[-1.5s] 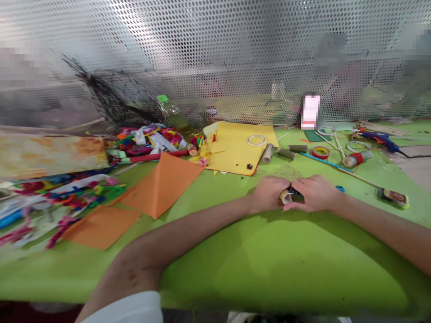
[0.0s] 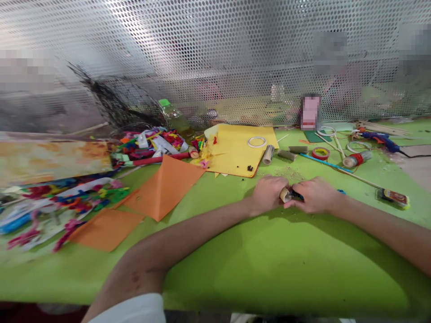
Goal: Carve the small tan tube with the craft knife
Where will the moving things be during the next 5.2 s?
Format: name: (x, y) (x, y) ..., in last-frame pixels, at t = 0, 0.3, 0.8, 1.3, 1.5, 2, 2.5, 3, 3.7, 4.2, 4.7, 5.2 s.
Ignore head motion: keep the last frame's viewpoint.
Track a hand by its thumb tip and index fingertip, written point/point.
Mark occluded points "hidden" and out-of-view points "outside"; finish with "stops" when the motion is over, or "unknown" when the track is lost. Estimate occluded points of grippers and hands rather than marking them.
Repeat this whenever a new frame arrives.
right hand: (286, 203)/(296, 195) (286, 202)/(296, 196) (284, 204)/(293, 192) (282, 210)/(293, 187) (283, 209)/(292, 187) (283, 206)/(296, 188) (283, 209)/(294, 190) (284, 209)/(297, 193) (283, 211)/(295, 191) (283, 209)/(295, 192) (283, 206)/(297, 195) (283, 210)/(296, 196)

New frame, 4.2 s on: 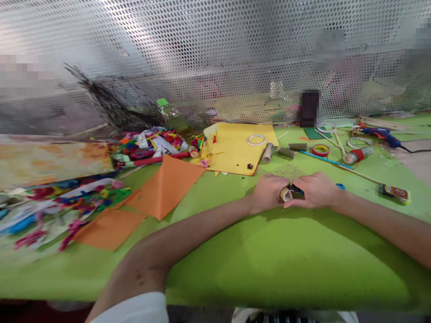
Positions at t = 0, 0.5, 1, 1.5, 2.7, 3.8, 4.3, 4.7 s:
left hand: (298, 202)/(282, 194) (295, 195)/(282, 191) (292, 201)/(284, 193) (293, 195)/(291, 182) (291, 196)/(291, 190) stops

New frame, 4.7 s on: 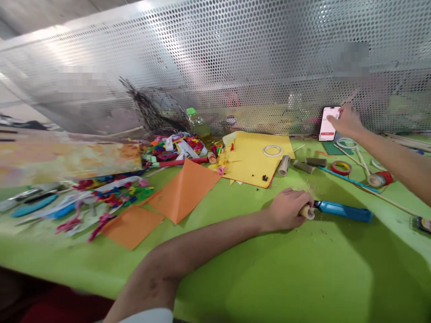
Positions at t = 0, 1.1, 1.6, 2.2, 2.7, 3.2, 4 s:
small tan tube: (306, 211) (303, 205) (313, 202) (309, 200) (301, 205) stops
blue craft knife: (339, 210) (334, 205) (341, 202) (344, 203) (334, 194) (333, 197) (332, 198)
left hand: (307, 214)/(309, 208) (306, 209)/(308, 198) (313, 212)/(316, 194) (310, 209)/(312, 195) (303, 213)/(308, 200) (303, 213)/(307, 201) (302, 217)/(305, 206)
right hand: (329, 114)/(343, 113) (312, 216)/(318, 204) (316, 211)/(328, 198) (322, 201)/(330, 196) (307, 219)/(312, 193) (306, 216)/(312, 197) (309, 226)/(309, 201)

